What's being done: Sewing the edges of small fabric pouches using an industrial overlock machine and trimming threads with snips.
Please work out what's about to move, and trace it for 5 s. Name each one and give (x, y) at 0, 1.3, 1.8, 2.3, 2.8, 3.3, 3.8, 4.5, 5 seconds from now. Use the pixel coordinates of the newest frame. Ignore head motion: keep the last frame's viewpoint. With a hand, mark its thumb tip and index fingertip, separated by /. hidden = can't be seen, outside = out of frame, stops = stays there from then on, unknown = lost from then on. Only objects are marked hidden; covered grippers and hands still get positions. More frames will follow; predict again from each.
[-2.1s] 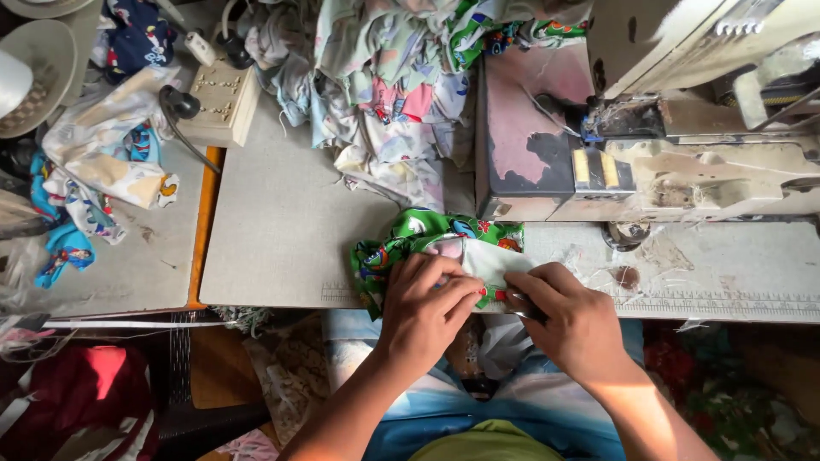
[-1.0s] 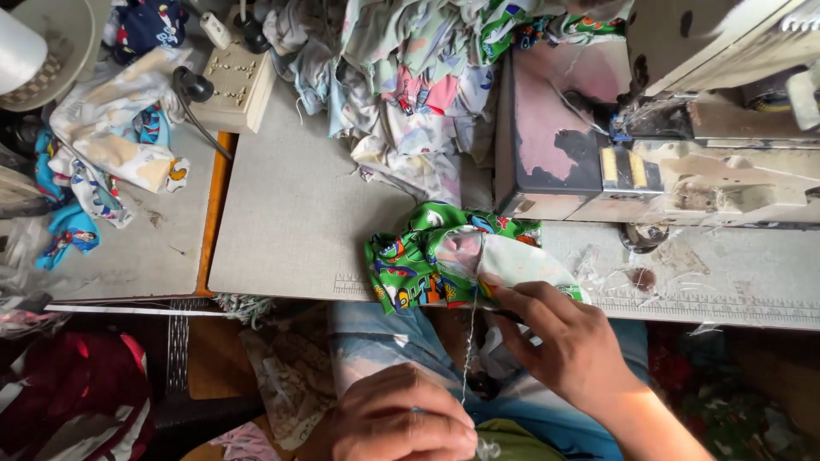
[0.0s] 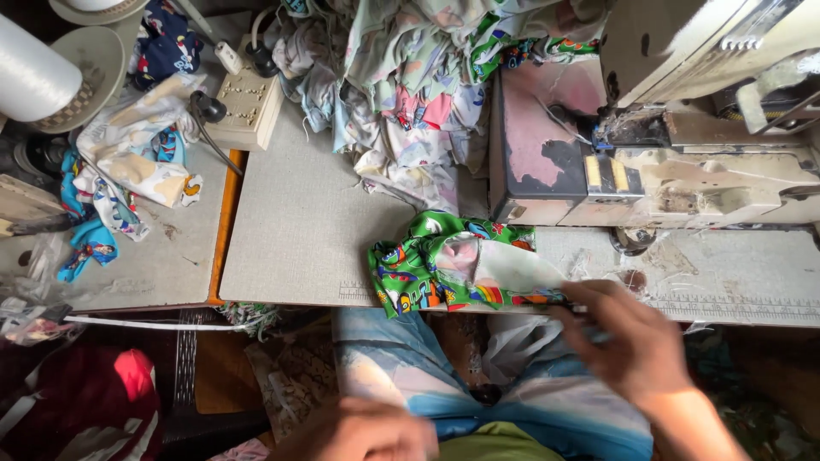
green cartoon-print fabric piece: (455, 265) (533, 223) (534, 222) (520, 224) (524, 217) (522, 216) (521, 213) (495, 152) (494, 152)
red-handled thread snips: (570, 306) (756, 236) stops
left hand: (359, 433)/(360, 423) (567, 105)/(549, 107) (566, 109)/(575, 102) (571, 120)/(564, 109) (562, 108)/(563, 99) (570, 110)/(564, 103) (566, 89)/(563, 93) (603, 176)/(594, 167) (608, 169)/(591, 163)
right hand: (557, 311)/(565, 288) (570, 223)/(557, 233) (576, 250)/(566, 243) (565, 259)/(565, 252) (566, 249)/(565, 248) (565, 260)/(554, 258) (565, 258)/(561, 266) (576, 238)/(574, 239) (578, 236)/(577, 241)

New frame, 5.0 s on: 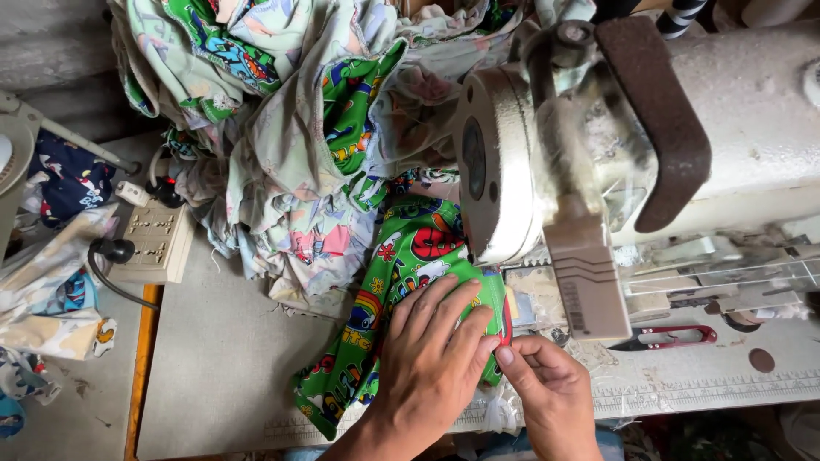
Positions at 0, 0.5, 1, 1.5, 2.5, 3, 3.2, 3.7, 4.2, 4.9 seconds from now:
green cartoon-print fabric piece: (404, 284) (399, 282) (461, 318) (460, 318) (400, 373) (402, 370) (389, 372) (342, 392) (339, 397) (370, 390)
red-handled thread snips: (665, 338) (665, 338) (665, 338) (665, 338) (481, 352) (457, 344) (487, 385) (494, 393) (505, 399) outside
left hand: (495, 332)/(484, 315) (495, 325)/(483, 306) (461, 268)/(467, 262) (465, 241)/(451, 255) (423, 341)/(405, 303) (430, 344)/(414, 308) (421, 354)/(415, 327) (411, 404)/(414, 336) (430, 430)/(437, 378) (407, 422)/(398, 417)
right hand: (504, 353)/(504, 357) (501, 349)/(500, 353) (669, 395)/(653, 381) unknown

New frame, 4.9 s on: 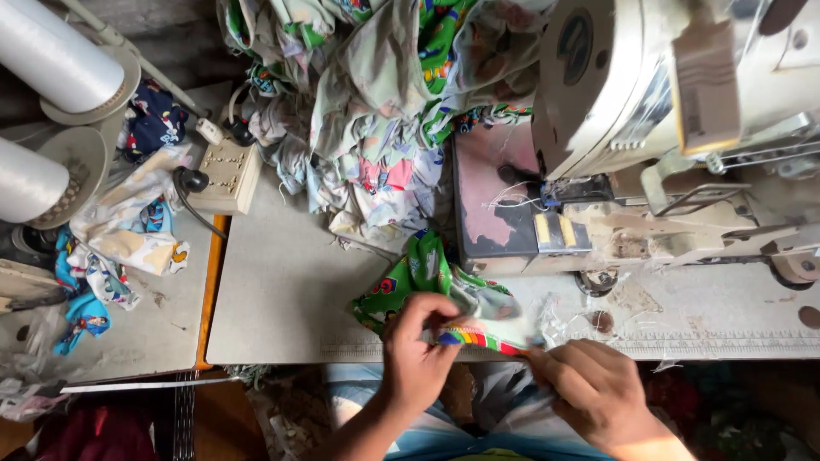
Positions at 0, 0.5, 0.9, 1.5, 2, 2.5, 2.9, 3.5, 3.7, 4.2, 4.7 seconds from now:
green cartoon-print fabric piece: (429, 292) (433, 308) (431, 312) (435, 308) (441, 314) (436, 325) (435, 322) stops
red-handled thread snips: (538, 346) (515, 375) (510, 375) (571, 411) (560, 405) (605, 367) (570, 393) (569, 396) (567, 392) (566, 396) (558, 398)
left hand: (459, 325)/(453, 318) (477, 353)/(485, 340) (480, 361)/(489, 346) (455, 351)/(461, 351) (502, 397)/(508, 415) (502, 391)/(538, 383) (497, 398)/(539, 379) (512, 398)/(554, 383) (521, 403)/(557, 381) (514, 415)/(547, 388) (487, 409)/(516, 392)
right hand: (531, 371)/(538, 354) (503, 392)/(520, 357) (499, 389)/(513, 358) (541, 391)/(548, 388) (516, 398)/(510, 384) (565, 368)/(580, 320) (520, 401)/(532, 378) (523, 409)/(543, 387) (527, 400)/(550, 390) (525, 402)/(549, 395) (519, 400)/(528, 387)

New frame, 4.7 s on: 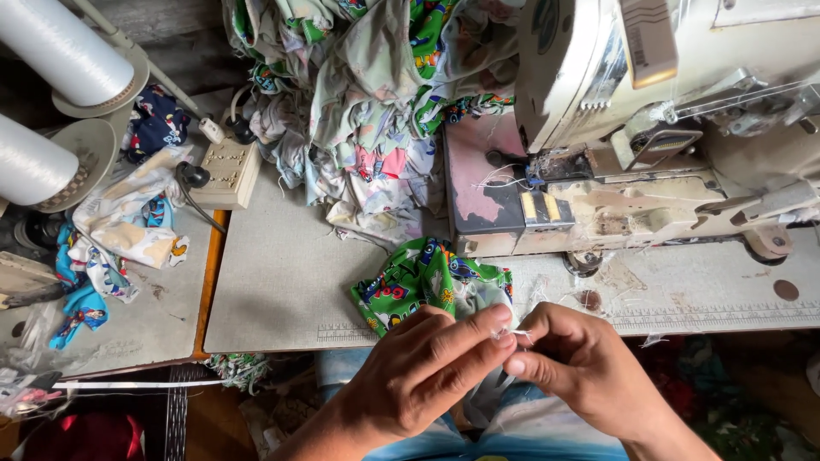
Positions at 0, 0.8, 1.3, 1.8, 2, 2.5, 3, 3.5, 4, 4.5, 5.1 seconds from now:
green cartoon-print fabric piece: (427, 284) (425, 278) (426, 274) (434, 272) (433, 270) (420, 280) (478, 311) (460, 288) (477, 285) (474, 297) (485, 302)
red-handled thread snips: (546, 355) (535, 359) (531, 356) (540, 352) (543, 352) (549, 358) (640, 295) (678, 270) stops
left hand: (478, 359)/(504, 336) (478, 323)/(499, 281) (484, 319)/(506, 284) (498, 303)/(515, 276) (502, 306)/(519, 277) (504, 314)/(522, 282) (478, 286)/(490, 256) (493, 299)/(508, 274) (373, 307)/(380, 300) (406, 281)/(406, 277) (414, 311)/(436, 296)
right hand: (510, 364)/(519, 352) (521, 379)/(532, 348) (518, 374)/(523, 348) (531, 364)/(537, 342) (530, 364)/(538, 343) (535, 364)/(539, 350) (617, 305)/(636, 290) (538, 343)/(534, 311) (568, 336)/(566, 333) (466, 370)/(478, 333) (486, 355)/(501, 326)

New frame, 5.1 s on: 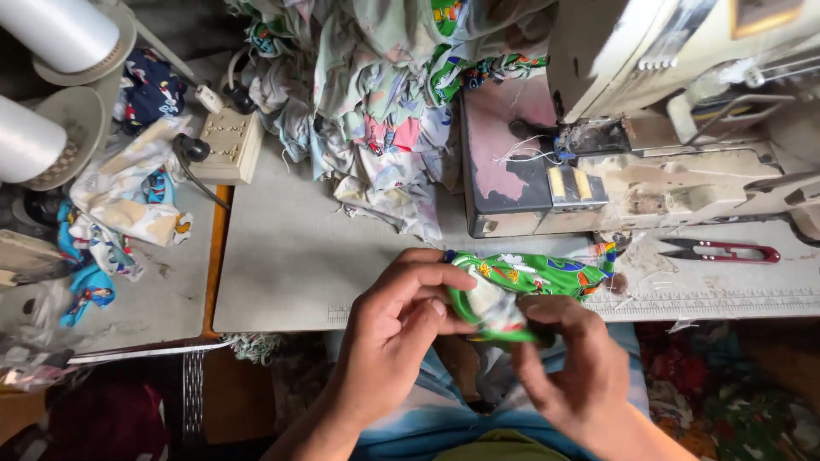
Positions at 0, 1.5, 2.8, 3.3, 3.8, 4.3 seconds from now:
green cartoon-print fabric piece: (519, 288) (492, 242) (495, 233) (487, 209) (503, 229) (470, 248)
left hand: (442, 299)/(467, 283) (536, 111)/(540, 99) (535, 111)/(547, 73) (497, 144)/(475, 89) (412, 324)/(437, 239) (365, 294)/(372, 230)
right hand: (516, 343)/(533, 312) (575, 292)/(568, 293) (561, 307)/(562, 288) (563, 249)/(559, 237) (571, 276)/(567, 271) (557, 322)/(557, 303)

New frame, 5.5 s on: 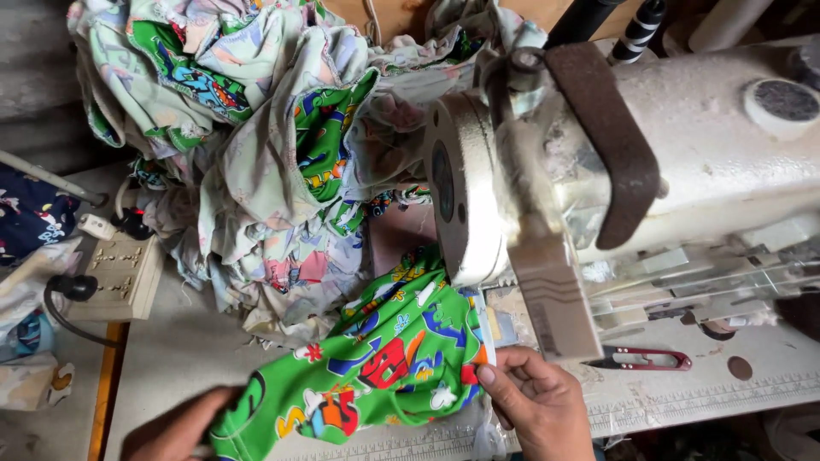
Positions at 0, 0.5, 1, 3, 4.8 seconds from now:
green cartoon-print fabric piece: (378, 359) (409, 395) (367, 377) (387, 397) (375, 364)
right hand: (480, 373)/(481, 370) (488, 374)/(487, 375) (497, 412)/(489, 399) (505, 432)/(497, 407) (484, 366)/(489, 390)

